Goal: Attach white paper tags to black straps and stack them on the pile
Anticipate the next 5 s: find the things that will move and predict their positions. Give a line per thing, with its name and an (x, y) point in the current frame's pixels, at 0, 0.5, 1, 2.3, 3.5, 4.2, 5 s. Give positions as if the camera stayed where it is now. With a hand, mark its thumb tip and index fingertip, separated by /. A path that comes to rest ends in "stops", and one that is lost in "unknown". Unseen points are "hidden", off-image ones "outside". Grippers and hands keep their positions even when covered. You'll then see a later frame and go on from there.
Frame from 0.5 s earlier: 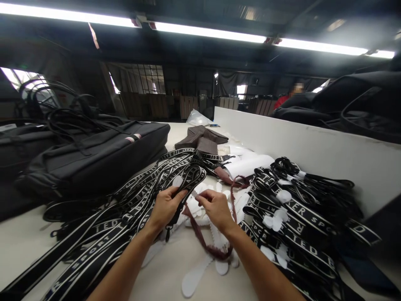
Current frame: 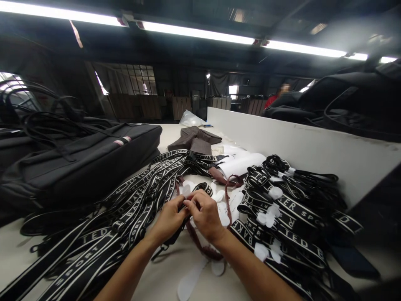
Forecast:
black lettered strap: (185, 212) (179, 230) (180, 224) (185, 224) (187, 225) (187, 228) (183, 215)
white paper tag: (186, 191) (185, 201) (185, 194) (187, 205) (189, 202) (191, 203) (183, 197)

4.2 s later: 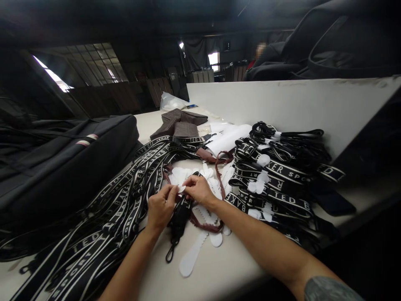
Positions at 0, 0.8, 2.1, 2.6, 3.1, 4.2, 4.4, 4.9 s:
black lettered strap: (181, 212) (173, 203) (168, 200) (223, 148) (281, 93) hidden hidden hidden
white paper tag: (181, 189) (169, 185) (166, 188) hidden hidden hidden hidden hidden
black lettered strap: hidden hidden hidden hidden hidden (126, 183) (125, 182) (130, 143)
left hand: (179, 188)/(180, 190) (160, 183)/(160, 186) (162, 182)/(158, 185) unknown
right hand: (182, 189)/(183, 188) (178, 182)/(183, 192) (171, 188)/(178, 195) unknown

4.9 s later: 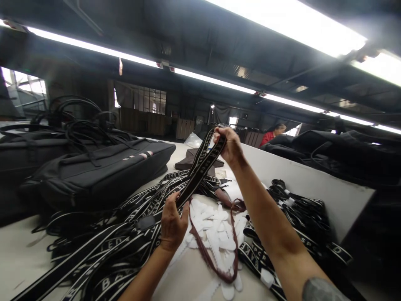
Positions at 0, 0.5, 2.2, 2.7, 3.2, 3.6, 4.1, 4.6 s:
black lettered strap: (199, 171) (298, 188) (320, 185) (306, 164) outside outside (275, 251) (238, 217)
left hand: (186, 203)/(180, 192) (201, 209)/(198, 199) (317, 199)/(287, 191) (340, 261)/(327, 261) outside outside (239, 194)/(232, 188) (241, 197)/(242, 190)
right hand: (219, 128)/(223, 129) (302, 73)/(300, 65) (326, 88)/(352, 57) unknown

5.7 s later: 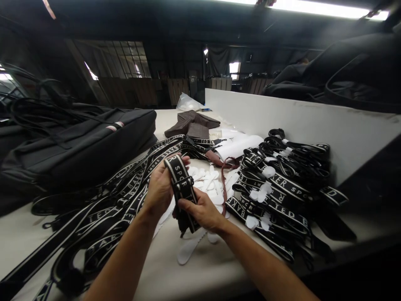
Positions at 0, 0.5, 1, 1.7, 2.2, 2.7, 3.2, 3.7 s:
black lettered strap: (182, 191) (195, 182) (206, 178) (108, 157) (154, 163) (188, 179) stops
white paper tag: hidden hidden hidden hidden (189, 183) (207, 164) (202, 154) (203, 174)
left hand: (179, 157)/(178, 152) (198, 181)/(202, 180) (212, 196)/(211, 174) (118, 158)/(120, 159) (155, 164)/(159, 160) (189, 180)/(192, 170) (192, 181)/(195, 180) (188, 181)/(192, 172)
right hand: (177, 202)/(179, 200) (200, 180)/(190, 183) (212, 174)/(202, 183) (200, 179)/(197, 178) (187, 180)/(189, 182) (207, 157)/(208, 159) (198, 160)/(195, 166) (199, 163)/(202, 168)

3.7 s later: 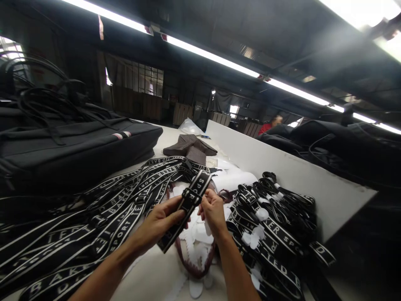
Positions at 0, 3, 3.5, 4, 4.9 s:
black lettered strap: (187, 207) hidden hidden (180, 211) (179, 215)
white paper tag: (200, 205) hidden hidden (176, 195) (175, 202)

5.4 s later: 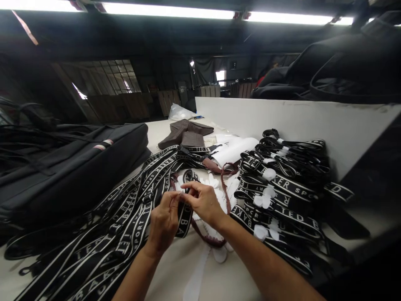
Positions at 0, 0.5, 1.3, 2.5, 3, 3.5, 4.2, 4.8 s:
black lettered strap: (186, 207) (183, 218) (181, 211) (176, 212) (192, 182) (288, 119) hidden hidden
white paper tag: (180, 191) (181, 199) (177, 200) (172, 198) (189, 179) hidden hidden hidden
black lettered strap: hidden hidden hidden hidden hidden hidden (132, 186) (110, 153)
left hand: (177, 197)/(181, 195) (177, 198)/(182, 195) (177, 195)/(176, 201) (164, 192)/(164, 197) unknown
right hand: (180, 195)/(180, 192) (176, 197)/(181, 201) (179, 197)/(178, 198) (175, 193)/(186, 206) (195, 173)/(194, 176) (286, 129)/(283, 119) (178, 178)/(172, 177) (141, 101)/(142, 102)

